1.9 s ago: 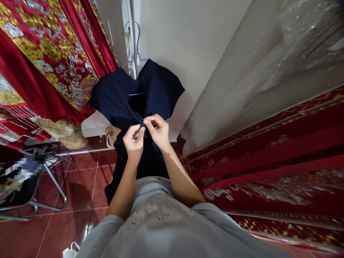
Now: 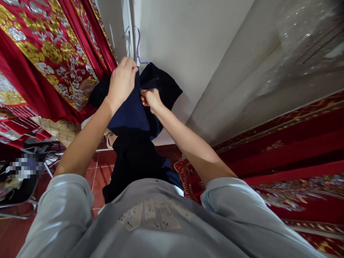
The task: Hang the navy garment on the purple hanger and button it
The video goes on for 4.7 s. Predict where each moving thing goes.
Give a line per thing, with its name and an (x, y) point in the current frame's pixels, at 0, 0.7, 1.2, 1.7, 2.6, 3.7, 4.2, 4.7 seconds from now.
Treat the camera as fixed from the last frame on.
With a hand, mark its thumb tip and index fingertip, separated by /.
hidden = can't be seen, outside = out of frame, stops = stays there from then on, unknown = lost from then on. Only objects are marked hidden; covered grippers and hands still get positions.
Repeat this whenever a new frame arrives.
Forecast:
navy garment: (137, 105) (138, 124) (143, 125) (134, 119) (146, 112) (142, 102) (149, 86) (117, 125)
purple wire hanger: (139, 63) (139, 63) (139, 63) (139, 63) (139, 63) (137, 62) (150, 36) (109, 89)
left hand: (135, 67)/(136, 70) (126, 107)/(121, 114) (139, 116)/(135, 121) (113, 120)/(110, 118) (117, 88)/(121, 87) (118, 68)/(118, 60) (122, 75)/(131, 48) (110, 98)/(118, 93)
right hand: (141, 93)/(144, 97) (142, 126)/(140, 122) (143, 103)/(142, 102) (142, 96)/(145, 98) (162, 90)/(167, 94) unknown

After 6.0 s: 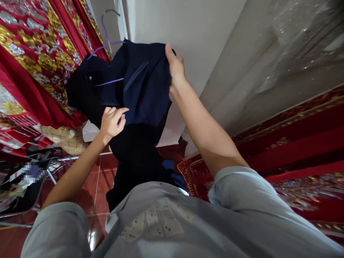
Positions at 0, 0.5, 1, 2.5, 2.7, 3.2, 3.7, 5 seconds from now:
navy garment: (128, 95) (142, 100) (123, 94) (138, 112) (138, 112) stops
purple wire hanger: (107, 54) (116, 47) (124, 41) (126, 80) stops
left hand: (123, 115)/(127, 108) (138, 122)/(140, 107) (132, 115)/(134, 114) (143, 133)/(142, 129) (142, 133)/(139, 131) (141, 132)/(139, 133) (139, 133)/(135, 134) (130, 93)/(128, 91)

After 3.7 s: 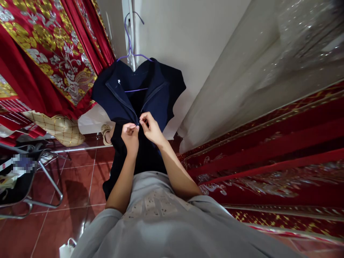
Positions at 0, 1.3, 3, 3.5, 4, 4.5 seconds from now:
navy garment: (138, 103) (138, 100) (137, 119) (138, 113) (143, 106) (137, 113)
left hand: (138, 125)/(134, 126) (132, 81)/(130, 79) (135, 101)/(134, 111) (120, 119)/(114, 118) (112, 89)/(110, 92) (103, 100)/(101, 104)
right hand: (141, 122)/(141, 120) (141, 66)/(140, 69) (140, 96)/(140, 93) (140, 88)/(146, 90) (154, 87)/(162, 84) (148, 91)/(153, 91)

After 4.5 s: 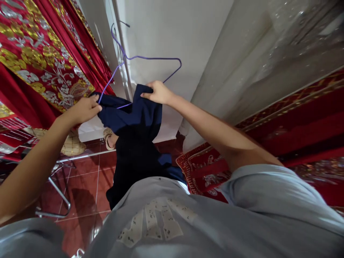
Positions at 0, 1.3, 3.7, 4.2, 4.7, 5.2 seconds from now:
navy garment: (133, 118) (136, 98) (126, 105) (130, 106) stops
purple wire hanger: (132, 73) (118, 64) (126, 63) stops
left hand: (99, 108)/(97, 113) (104, 76)/(96, 82) (114, 128)/(108, 124) (138, 133)/(137, 128) (139, 134)/(141, 127) (138, 134)/(140, 132)
right hand: (142, 95)/(148, 95) (178, 52)/(163, 58) (140, 127)/(142, 126) (135, 133)/(137, 122) (138, 132)/(138, 126) (140, 126)/(141, 126)

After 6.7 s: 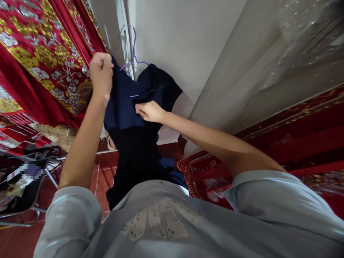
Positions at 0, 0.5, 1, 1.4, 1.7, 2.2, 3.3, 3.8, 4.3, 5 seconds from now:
navy garment: (137, 100) (146, 117) (140, 128) (136, 121) (144, 120) (145, 116) (148, 100) (148, 96) (144, 98) (144, 96)
purple wire hanger: (134, 66) (134, 66) (134, 66) (134, 66) (134, 66) (134, 66) (134, 60) (135, 56) (132, 56) (134, 51)
left hand: (104, 59)/(109, 61) (117, 103)/(115, 110) (134, 112)/(130, 120) (116, 132)/(111, 131) (110, 123)/(102, 125) (112, 103)/(112, 105) (110, 74)/(108, 68) (104, 96)/(102, 92) (119, 104)/(111, 91) (117, 105)/(114, 99)
right hand: (141, 112)/(138, 114) (138, 132)/(135, 129) (137, 108)/(137, 107) (143, 96)/(143, 96) (162, 89)/(169, 91) (165, 87)/(173, 91) unknown

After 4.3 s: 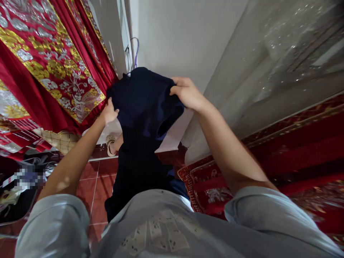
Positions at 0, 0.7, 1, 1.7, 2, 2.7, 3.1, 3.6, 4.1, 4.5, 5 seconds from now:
navy garment: (145, 106) (146, 104) (125, 143) (141, 102) (128, 94) (141, 111) (143, 110) (141, 111) (142, 111) (143, 111) (140, 109)
purple wire hanger: (134, 69) (137, 66) (122, 107) (133, 72) (132, 57) (136, 81) stops
left hand: (121, 111)/(113, 99) (119, 113)/(116, 107) (124, 121)/(125, 110) (113, 103)/(110, 94) (133, 122)/(136, 105) (139, 136)/(132, 129) (146, 138)/(136, 126) (147, 144)/(144, 136) (148, 145)/(148, 139) (147, 143)/(145, 138) (141, 141)/(139, 139)
right hand: (161, 87)/(162, 90) (158, 97)/(157, 95) (131, 149)/(125, 141) unknown

